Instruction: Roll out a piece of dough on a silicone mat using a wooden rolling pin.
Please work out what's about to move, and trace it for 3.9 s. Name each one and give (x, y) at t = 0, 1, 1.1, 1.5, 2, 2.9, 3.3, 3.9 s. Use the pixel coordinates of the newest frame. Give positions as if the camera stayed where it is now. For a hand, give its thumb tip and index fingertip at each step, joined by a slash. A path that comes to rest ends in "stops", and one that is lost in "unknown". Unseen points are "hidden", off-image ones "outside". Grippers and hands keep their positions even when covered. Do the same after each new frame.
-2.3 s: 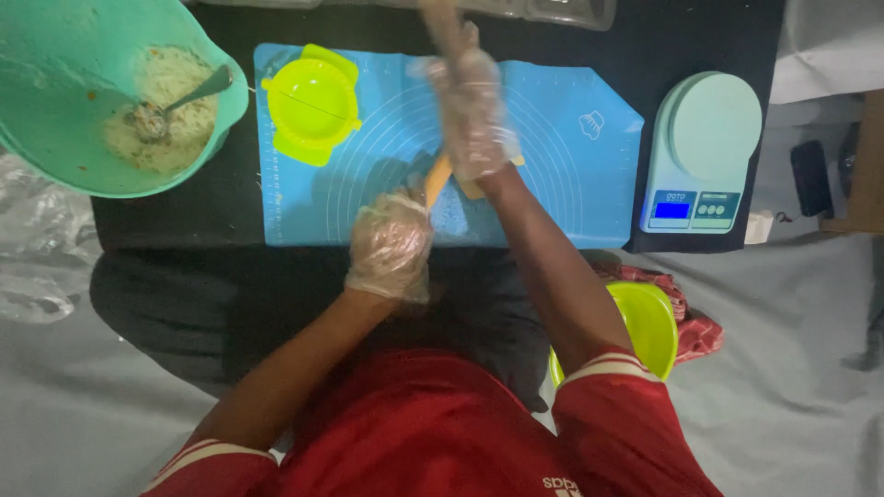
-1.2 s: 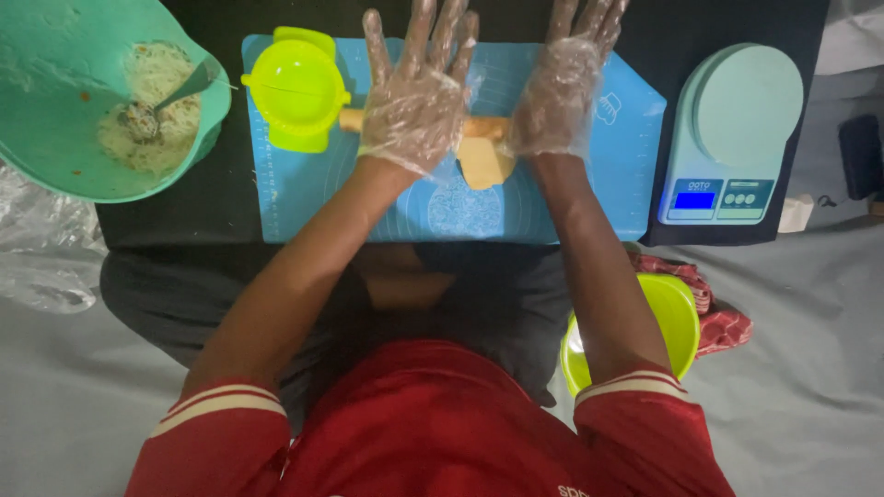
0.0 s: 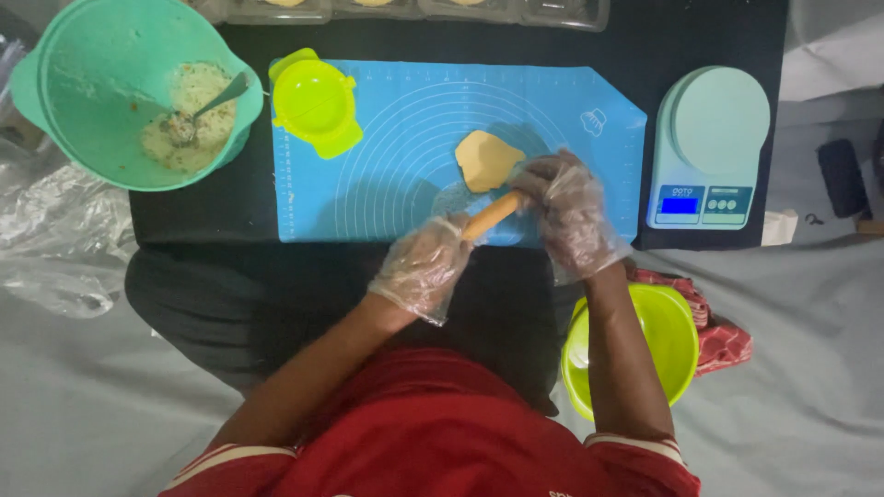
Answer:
wooden rolling pin: (486, 220) (398, 248) (391, 243) (485, 233) (468, 233) (470, 234) (454, 234) (461, 245)
left hand: (467, 244)/(463, 226) (420, 272)/(425, 270) (414, 265)/(424, 265) (541, 203)/(538, 146) (528, 182)/(498, 105) (430, 113)/(469, 74) (487, 143)/(483, 93) (515, 159)/(519, 99)
right hand: (519, 189)/(511, 174) (467, 201)/(449, 180) (456, 249)/(451, 214) (501, 274)/(505, 265) (462, 290)/(455, 271) (451, 271)/(468, 273) (434, 270)/(434, 276) (433, 275)/(446, 282)

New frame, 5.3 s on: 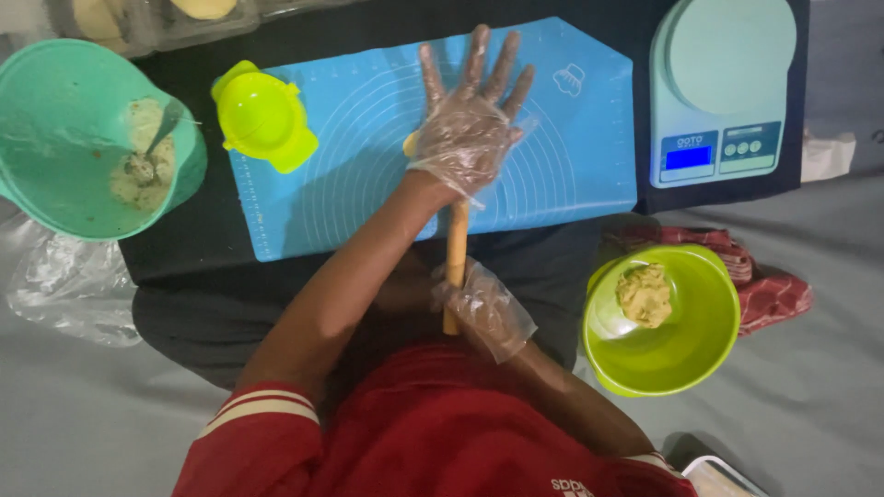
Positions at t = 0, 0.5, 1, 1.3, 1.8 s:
wooden rolling pin: (457, 229) (500, 225) (468, 218) (496, 231) (476, 230)
left hand: (525, 138)/(539, 62) (598, 145)/(625, 74) (522, 108)/(522, 30) (590, 154)/(610, 76) (510, 87)/(491, 17)
right hand: (440, 285)/(437, 275) (482, 280)/(477, 273) (455, 269)/(447, 265) (475, 286)/(473, 277) (470, 285)/(456, 282)

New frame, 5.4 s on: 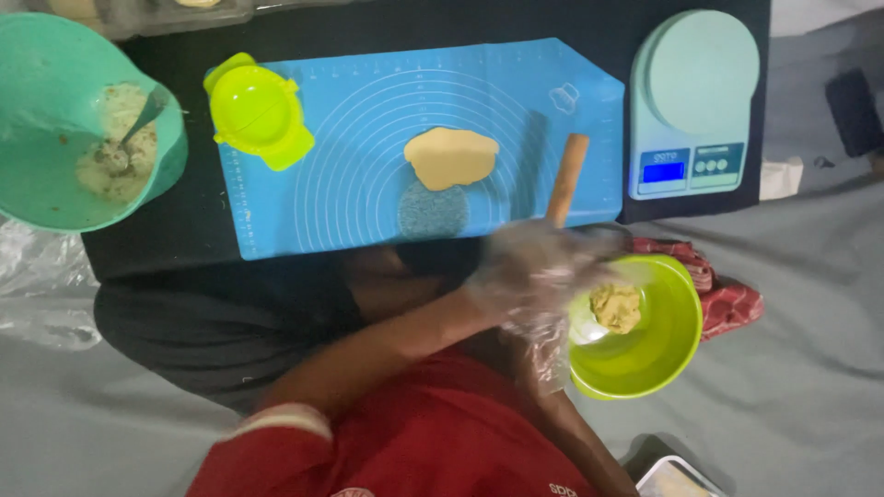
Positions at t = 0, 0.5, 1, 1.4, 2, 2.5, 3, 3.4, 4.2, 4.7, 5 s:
wooden rolling pin: (554, 232) (441, 193) (443, 147) (501, 143) (516, 115) (513, 85) (524, 143) (522, 96) (532, 126) (550, 96) (492, 196)
left hand: (590, 280)/(641, 253) (447, 214)/(440, 169) (451, 144)/(446, 97) (468, 123)/(461, 78) (431, 44)/outside (449, 1)/outside (486, 81)/(468, 3) (493, 68)/outside (490, 32)/outside (437, 84)/(421, 34) (505, 243)/(487, 215)
right hand: (525, 285)/(521, 283) (489, 232)/(482, 207) (486, 178)/(486, 133) (546, 152)/(546, 137) (498, 111)/(491, 63) (511, 99)/(514, 56) (516, 102)/(526, 146) (528, 91)/(515, 55) (506, 110)/(519, 105) (536, 83)/(538, 52) (490, 140)/(493, 108)

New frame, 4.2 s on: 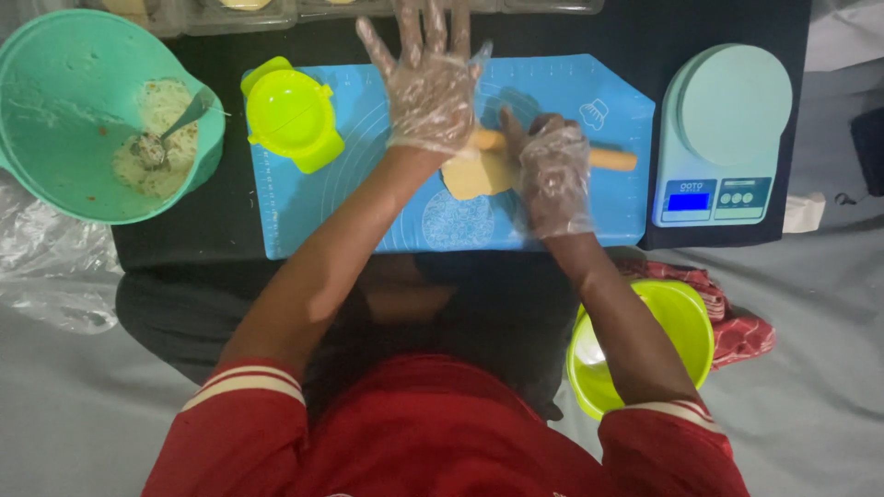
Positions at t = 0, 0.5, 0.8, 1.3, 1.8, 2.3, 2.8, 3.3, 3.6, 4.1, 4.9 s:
wooden rolling pin: (528, 148) (544, 122) (482, 216) (431, 207) (409, 208) (429, 200) (411, 197) (439, 175) (424, 176) (389, 179) (381, 182)
left hand: (488, 55)/outside (432, 105)/(418, 55) (493, 264)/(477, 233) (421, 242)/(413, 222) (423, 236)/(390, 223) (415, 237)/(403, 207) (398, 220)/(385, 213) (403, 219)/(391, 198) (398, 220)/(393, 195) (374, 206)/(358, 188) (365, 204)/(357, 194)
right hand: (503, 130)/(516, 125) (530, 109)/(534, 79) (481, 162)/(486, 131) (431, 103)/(412, 47) (332, 128)/(386, 20) (421, 75)/outside (351, 111)/(404, 4) (486, 68)/(509, 42) (390, 101)/(429, 7) (389, 66)/(437, 15) (338, 99)/(378, 4)

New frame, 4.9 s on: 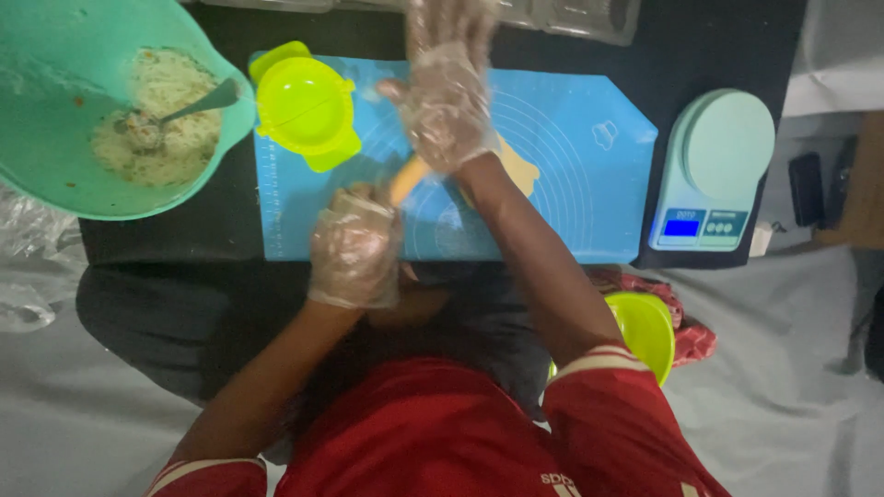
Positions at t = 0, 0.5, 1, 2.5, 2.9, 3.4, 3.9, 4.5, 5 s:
wooden rolling pin: (407, 179) (491, 209) (544, 195) (531, 195) (521, 225) (522, 240) (530, 210) (510, 243) (524, 257)
left hand: (389, 202)/(380, 191) (466, 244)/(458, 222) (555, 133)/(576, 76) (520, 153)/(506, 82) (480, 187)/(483, 124) (479, 210)/(472, 152) (503, 179)/(498, 110) (461, 244)/(473, 184) (476, 303)/(477, 269)
right hand: (370, 85)/outside (454, 233)/(467, 205) (526, 206)/(534, 176) (532, 194)/(539, 186) (515, 225)/(523, 222) (521, 232)/(528, 235) (523, 195)/(528, 207) (506, 236)/(511, 253) (513, 281)/(530, 259)

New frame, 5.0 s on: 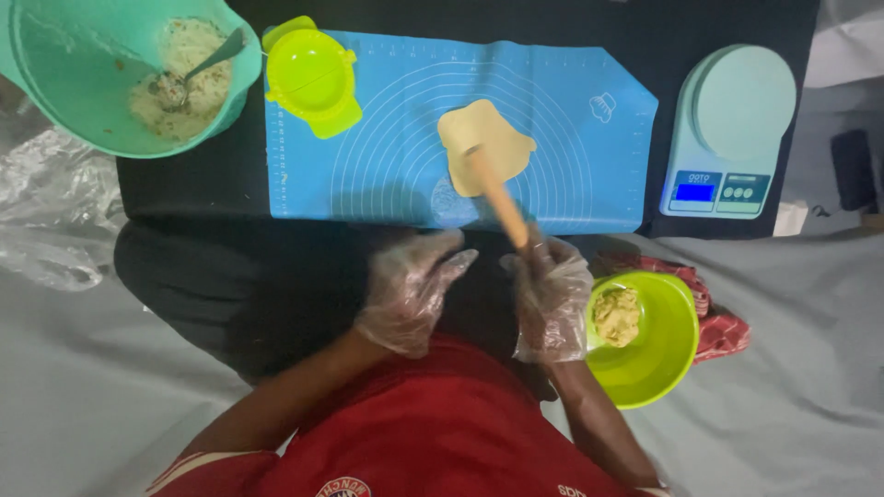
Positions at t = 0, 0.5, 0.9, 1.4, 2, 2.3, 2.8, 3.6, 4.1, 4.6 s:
wooden rolling pin: (517, 232) (482, 221) (457, 219) (408, 218) (443, 214) (424, 217) (441, 202) (416, 192) (403, 209) (392, 194)
left hand: (466, 274)/(465, 240) (488, 257)/(500, 254) (464, 235)/(472, 239) (428, 249)/(431, 250) (452, 229)/(457, 241) (434, 241)/(435, 242) (446, 226)/(453, 237) (393, 221)/(401, 246) (414, 220)/(414, 237) (394, 244)/(400, 259)
right hand: (505, 256)/(522, 234) (507, 204)/(511, 167) (389, 149)/(426, 55) (333, 150)/(344, 57) (389, 138)/(426, 39) (362, 134)/(375, 33) (433, 98)/(462, 15) (415, 84)/(446, 21) (349, 121)/(362, 14) (360, 211)/(385, 144)

